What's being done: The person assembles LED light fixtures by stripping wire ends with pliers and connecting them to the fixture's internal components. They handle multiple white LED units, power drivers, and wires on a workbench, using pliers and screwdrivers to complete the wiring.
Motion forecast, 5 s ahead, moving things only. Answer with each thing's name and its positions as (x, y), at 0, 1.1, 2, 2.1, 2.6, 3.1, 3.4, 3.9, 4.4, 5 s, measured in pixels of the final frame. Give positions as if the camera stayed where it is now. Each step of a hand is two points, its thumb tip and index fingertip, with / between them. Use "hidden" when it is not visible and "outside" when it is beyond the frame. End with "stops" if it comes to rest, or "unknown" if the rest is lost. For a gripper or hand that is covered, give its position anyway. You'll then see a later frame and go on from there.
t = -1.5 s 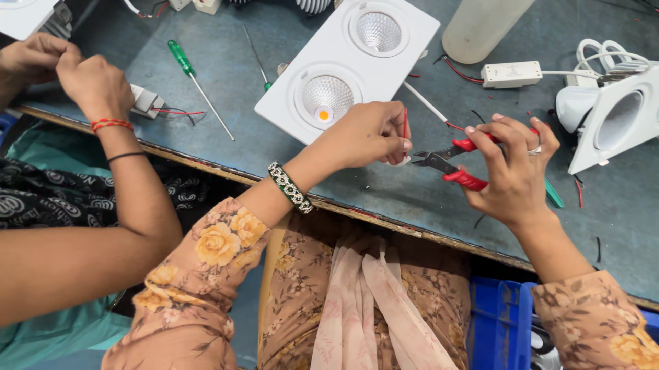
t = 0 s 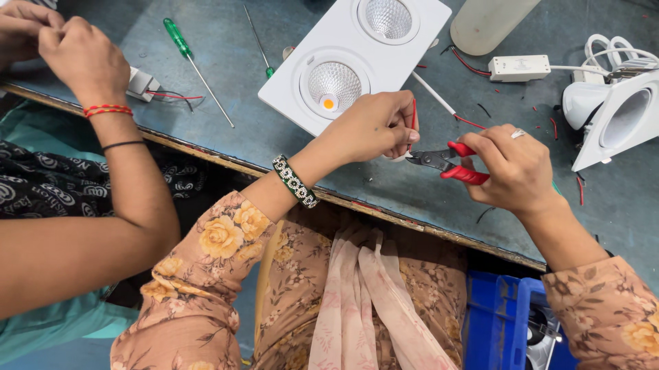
red-handled cutting pliers: (449, 162) (456, 150) (450, 150) (451, 150) (453, 157) (458, 196) (504, 189) (482, 185) (459, 203) (461, 204)
white fixture cable with red and black wires: (402, 152) (407, 141) (402, 139) (401, 138) (403, 139) (402, 163) (387, 143) (387, 142) (379, 142) (388, 150)
left hand: (415, 133)/(405, 131) (416, 119)/(402, 121) (415, 123)/(402, 124) (415, 122)/(401, 124) (415, 121)/(403, 122) (420, 155)/(422, 124) (404, 186)/(419, 151) (412, 184)/(416, 176) (419, 181)/(420, 172) (399, 189)/(404, 175)
right hand: (459, 161)/(466, 143) (469, 172)/(476, 117) (473, 166)/(470, 118) (475, 166)/(472, 122) (490, 168)/(473, 136) (466, 213)/(465, 176) (481, 207)/(508, 170) (462, 205)/(505, 166) (438, 225)/(470, 183) (440, 222)/(470, 182)

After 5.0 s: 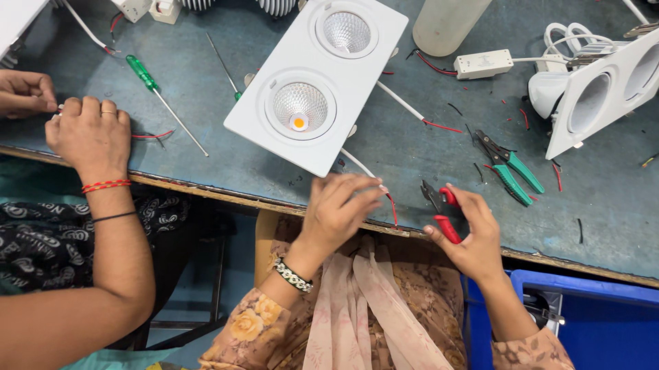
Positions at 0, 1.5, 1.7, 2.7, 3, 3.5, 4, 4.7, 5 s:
red-handled cutting pliers: (442, 209) (425, 213) (426, 213) (430, 206) (430, 206) (456, 167) (461, 166) stops
white fixture cable with red and black wires: (362, 169) (344, 157) (343, 157) (342, 156) (341, 155) (341, 156) (340, 154) (340, 153) (347, 154)
left hand: (379, 205)/(381, 191) (395, 191)/(396, 187) (394, 191)/(395, 188) (397, 182)/(398, 182) (393, 182)/(396, 181) (396, 187)/(394, 179) (388, 188)/(385, 179) (378, 183)/(380, 177) (381, 185)/(385, 176)
right hand: (425, 229)/(447, 186) (414, 226)/(434, 193) (419, 224)/(435, 193) (424, 224)/(434, 191) (431, 217)/(438, 193) (433, 192)/(464, 156) (396, 185)/(395, 181) stops

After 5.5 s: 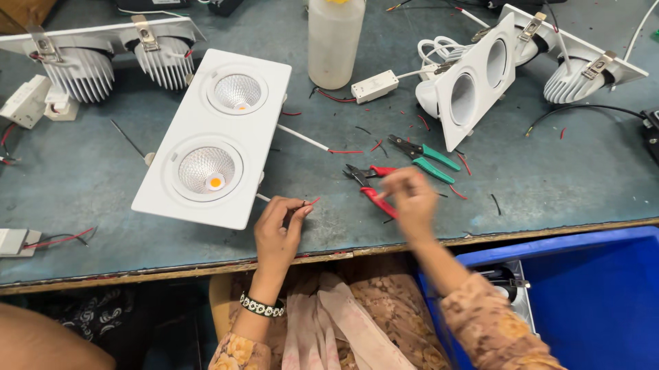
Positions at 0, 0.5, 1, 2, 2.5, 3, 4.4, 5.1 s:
green-handled wire stripper: (423, 155) (419, 152) (419, 155) (355, 207) (345, 206) (346, 211) (391, 171) (338, 192)
white fixture cable with red and black wires: (266, 199) (268, 199) (268, 197) (268, 200) (268, 201) (268, 200) (271, 194) (280, 198)
right hand: (392, 179)/(387, 186) (420, 171)/(425, 154) (428, 176)/(432, 161) (372, 217)/(352, 192) (363, 220)/(345, 193) (348, 222)/(348, 207) (387, 180)/(381, 188) (362, 196)/(343, 184)

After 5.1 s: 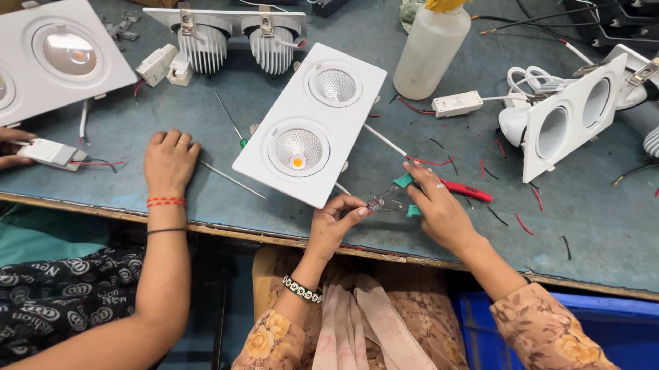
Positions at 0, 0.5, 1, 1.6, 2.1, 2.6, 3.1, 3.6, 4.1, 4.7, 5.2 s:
red-handled cutting pliers: (456, 189) (456, 189) (456, 189) (456, 189) (456, 189) (456, 189) (456, 189) (444, 197) (431, 204) (421, 202) (423, 203)
green-handled wire stripper: (402, 195) (401, 198) (403, 201) (406, 212) (407, 213) (528, 176) (531, 205) stops
white twin LED light fixture: (312, 121) (312, 121) (312, 121) (312, 121) (312, 121) (312, 121) (312, 121) (306, 121) (325, 133) stops
white fixture cable with red and black wires: (344, 190) (344, 191) (344, 191) (345, 191) (345, 187) (344, 187) (330, 216) stops
white fixture cable with red and black wires: (387, 142) (387, 142) (387, 142) (387, 142) (387, 142) (387, 142) (387, 142) (378, 153) (387, 171) (383, 178) (385, 180)
left hand: (364, 211)/(364, 208) (364, 212)/(365, 210) (363, 212)/(363, 210) (362, 211)/(362, 210) (363, 208)/(365, 207) (370, 209)/(370, 207) (398, 168)/(407, 151) (385, 163)/(383, 157) (397, 178)/(396, 173) (395, 184)/(396, 178) (394, 186)/(396, 181)
right hand: (424, 204)/(408, 189) (421, 206)/(405, 191) (421, 208)/(405, 193) (406, 223)/(415, 214) (406, 226)/(415, 220) (522, 180)/(508, 194) (472, 211)/(495, 192) (430, 218)/(451, 184) (421, 232)/(422, 200) (423, 228)/(430, 198) (420, 227)/(428, 199)

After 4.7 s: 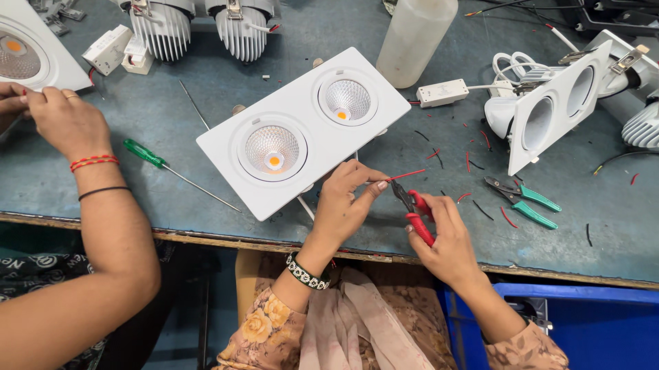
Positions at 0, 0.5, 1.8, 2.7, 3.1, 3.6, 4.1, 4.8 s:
red-handled cutting pliers: (414, 211) (417, 214) (448, 248) (445, 232) (452, 234) (463, 263) (478, 266) (396, 236)
white fixture cable with red and black wires: (371, 180) (373, 181) (369, 176) (374, 179) (360, 172) (345, 188) (363, 175) (371, 175)
left hand: (384, 184)/(385, 178) (383, 186)/(384, 180) (366, 206)/(369, 199) (376, 204)/(383, 206) (364, 208)/(365, 202) (352, 206)/(350, 202) (366, 208)/(368, 198) (372, 208)/(375, 196)
right hand: (412, 227)/(420, 196) (410, 227)/(418, 197) (432, 263)/(418, 237) (411, 253)/(404, 207) (395, 266)/(396, 219) (406, 291)/(404, 258) (458, 303)/(437, 269) (399, 259)/(382, 253)

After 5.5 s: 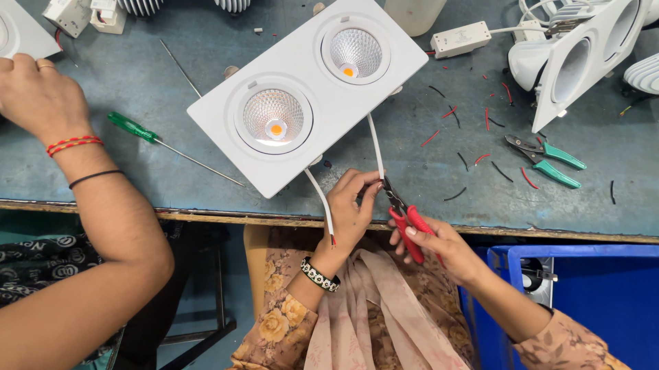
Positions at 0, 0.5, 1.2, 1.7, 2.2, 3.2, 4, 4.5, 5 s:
red-handled cutting pliers: (405, 218) (401, 220) (401, 216) (402, 214) (458, 178) (433, 352) (453, 186) (430, 144) (441, 136)
white fixture cable with red and black wires: (377, 148) (375, 149) (374, 147) (374, 147) (378, 148) (375, 136) (377, 143) (377, 132) (385, 133)
left hand: (378, 184)/(379, 173) (374, 184)/(376, 176) (368, 184)/(373, 176) (367, 184)/(373, 176) (383, 181)/(375, 155) (367, 158)/(369, 138) (401, 181)/(395, 172) (395, 151)/(391, 151) (394, 129)/(393, 127)
right hand: (411, 231)/(392, 224) (407, 229)/(388, 228) (406, 225)/(387, 224) (404, 222)/(388, 224) (451, 188)/(440, 168) (424, 357)/(417, 322) (432, 208)/(435, 177) (395, 160)/(407, 140) (407, 142)/(420, 126)

